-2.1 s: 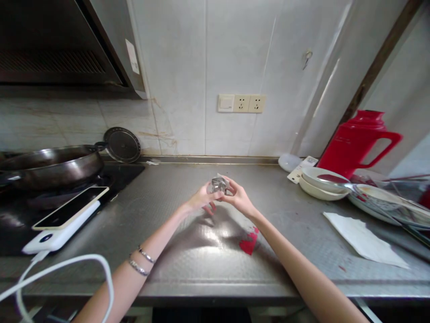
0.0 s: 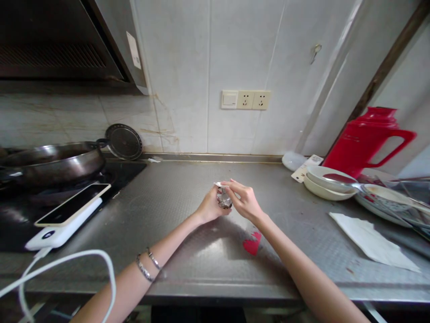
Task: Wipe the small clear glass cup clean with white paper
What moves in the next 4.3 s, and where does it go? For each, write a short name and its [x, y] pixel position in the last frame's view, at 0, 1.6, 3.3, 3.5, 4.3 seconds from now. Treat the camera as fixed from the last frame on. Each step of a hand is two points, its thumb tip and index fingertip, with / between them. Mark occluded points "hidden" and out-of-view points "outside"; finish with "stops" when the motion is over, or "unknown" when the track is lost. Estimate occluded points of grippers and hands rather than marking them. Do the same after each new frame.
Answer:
small clear glass cup: [224, 197] hidden [218, 190] stops
small piece of white paper: [219, 185] [214, 190] [214, 192] [211, 195] [215, 178]
right hand: [226, 190]/[218, 187] [225, 197]/[214, 191] [221, 201]/[210, 198] [220, 200]/[209, 199] [221, 204]/[219, 178]

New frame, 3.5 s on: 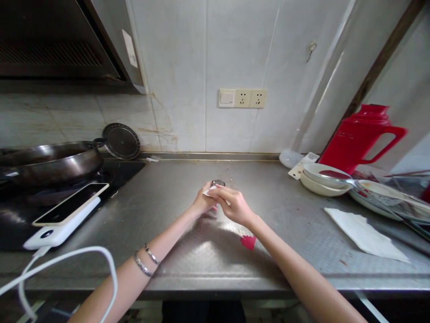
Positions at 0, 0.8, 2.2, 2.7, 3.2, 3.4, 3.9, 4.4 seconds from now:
small piece of white paper: [209, 191] [213, 175] [224, 175] [219, 179] [222, 186] [232, 173] [217, 183] [223, 188]
left hand: [225, 195]/[220, 188] [227, 189]/[225, 188] [231, 204]/[221, 176] unknown
right hand: [217, 196]/[207, 195] [219, 201]/[216, 175] [230, 177]/[226, 183] [228, 186]/[217, 182] [231, 189]/[220, 186] [240, 174]/[234, 182] [225, 192]/[216, 189] [230, 186]/[219, 187]

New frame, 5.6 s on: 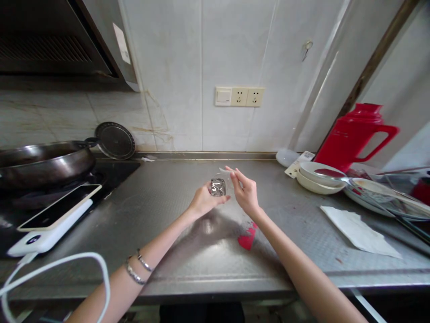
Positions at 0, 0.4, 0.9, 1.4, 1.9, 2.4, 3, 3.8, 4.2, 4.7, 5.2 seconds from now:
small piece of white paper: [225, 172] [214, 181] [216, 180] [216, 178] [222, 175] [221, 173] [218, 175] [213, 179] [210, 182] [219, 177] [211, 183]
left hand: [229, 197]/[221, 189] [229, 197]/[222, 190] [223, 191]/[220, 187] [219, 186]/[217, 190] [222, 195]/[218, 181] [222, 199]/[211, 171] [224, 201]/[218, 177] [222, 207]/[218, 183] [221, 202]/[217, 186] [225, 199]/[219, 191] [224, 199]/[221, 194]
right hand: [232, 176]/[224, 171] [223, 185]/[213, 181] [225, 180]/[215, 180] [219, 192]/[212, 180] [214, 192]/[215, 176] [224, 176]/[216, 176] [224, 178]/[215, 176] [220, 182]/[214, 184] [219, 189]/[210, 189] [225, 175]/[219, 179] [218, 187]/[208, 185]

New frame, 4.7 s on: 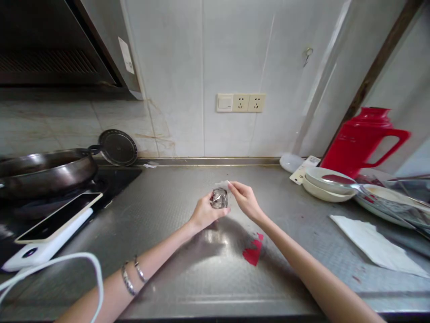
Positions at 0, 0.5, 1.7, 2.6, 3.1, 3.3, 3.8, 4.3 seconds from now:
small piece of white paper: [222, 186] [215, 192] [210, 200] [217, 190] [223, 184] [216, 185] [220, 182] [222, 185]
left hand: [229, 210]/[222, 201] [228, 209]/[225, 203] [222, 207]/[218, 202] [225, 201]/[221, 199] [226, 202]/[220, 205] [223, 197]/[221, 200] [220, 198]/[222, 193] [227, 210]/[214, 182]
right hand: [228, 184]/[222, 187] [222, 197]/[211, 195] [221, 206]/[209, 202] [225, 197]/[216, 191] [230, 185]/[223, 183] [223, 201]/[215, 185] [215, 205]/[218, 181] [214, 203]/[216, 183]

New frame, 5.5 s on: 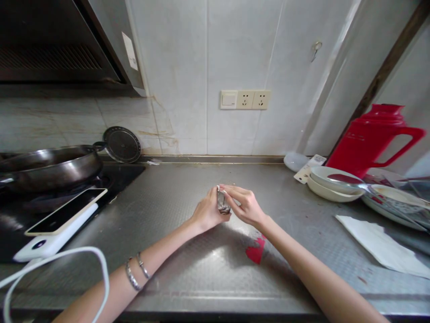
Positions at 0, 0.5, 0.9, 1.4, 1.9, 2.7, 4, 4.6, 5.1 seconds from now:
small clear glass cup: hidden [223, 200] [221, 198] [219, 196] [217, 195] [221, 195] [213, 202] [219, 204] [218, 203]
small piece of white paper: [219, 188] [229, 179] [215, 192] [227, 180] [224, 188] [223, 185] [212, 204] [223, 208] [222, 202]
right hand: [226, 197]/[215, 193] [235, 182]/[228, 185] [220, 204]/[211, 202] [233, 182]/[228, 183] [230, 190]/[224, 192] [227, 188]/[220, 192] [224, 218]/[209, 210] [237, 222]/[221, 215] [236, 215]/[225, 199]

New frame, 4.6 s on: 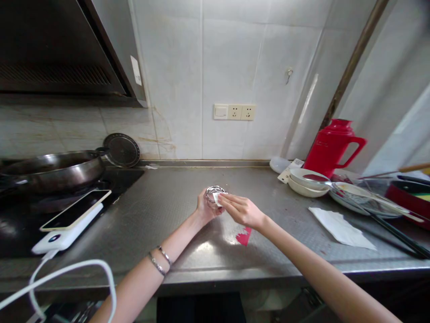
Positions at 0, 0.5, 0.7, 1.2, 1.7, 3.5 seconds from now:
small piece of white paper: [217, 198] [217, 193] [221, 190] [228, 187] [221, 188] [216, 197]
right hand: [228, 208]/[216, 203] [227, 204]/[219, 191] [227, 196]/[221, 189] [232, 187]/[228, 189] [225, 187]/[220, 192] [231, 205]/[217, 198]

